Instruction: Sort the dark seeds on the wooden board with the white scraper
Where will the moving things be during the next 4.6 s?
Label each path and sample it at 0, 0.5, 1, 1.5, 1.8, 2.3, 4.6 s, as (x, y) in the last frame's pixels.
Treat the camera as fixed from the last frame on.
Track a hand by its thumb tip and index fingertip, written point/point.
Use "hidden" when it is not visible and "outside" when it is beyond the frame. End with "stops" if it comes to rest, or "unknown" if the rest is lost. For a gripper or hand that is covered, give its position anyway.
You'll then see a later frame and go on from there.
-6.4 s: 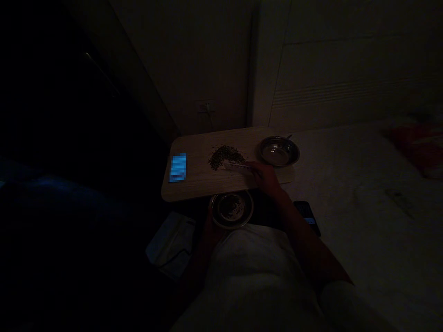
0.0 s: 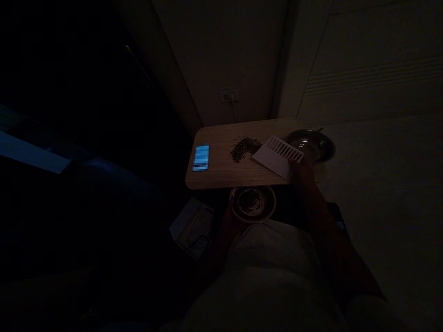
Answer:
left hand: (235, 199)/(241, 195) (240, 211)/(240, 204) (242, 213)/(240, 207) (251, 219)/(246, 213) (250, 215)/(246, 202) (248, 215)/(243, 201) (249, 210)/(245, 205)
right hand: (289, 159)/(292, 154) (290, 161)/(292, 157) (288, 164)/(289, 159) (287, 165)/(289, 160) (286, 164)/(288, 159) (286, 164)/(288, 160) (283, 162)/(284, 159)

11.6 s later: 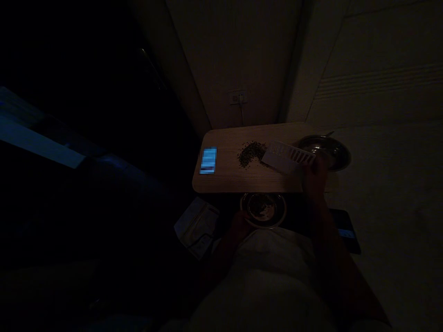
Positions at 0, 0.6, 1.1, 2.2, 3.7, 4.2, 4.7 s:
white slotted scraper: (288, 159) (262, 154) (264, 157) (267, 159) (259, 167) (257, 170) (257, 173)
steel bowl with seeds: (263, 208) (261, 210) (261, 209) (259, 210) (258, 209) (255, 209) (254, 208)
left hand: (250, 217)/(251, 212) (250, 220)/(253, 212) (249, 217)/(251, 211) (245, 213)/(247, 206) (247, 212)/(246, 207) (242, 211)/(244, 205) (241, 211)/(244, 206)
right hand: (303, 161)/(304, 156) (274, 151)/(274, 149) (276, 155)/(275, 152) (279, 156)/(278, 153) (272, 162)/(271, 160) (269, 165)/(268, 162) (269, 169)/(269, 167)

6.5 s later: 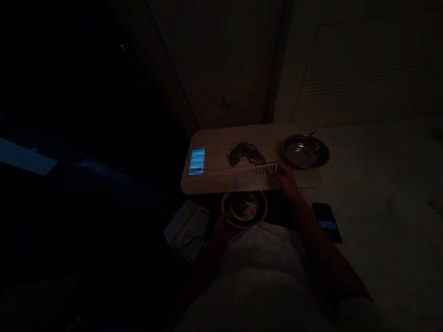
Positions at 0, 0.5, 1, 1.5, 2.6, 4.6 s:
white slotted scraper: (257, 175) (272, 159) (275, 160) (277, 161) (274, 162) (271, 168)
right hand: (267, 170)/(269, 169) (286, 164)/(289, 158) unknown

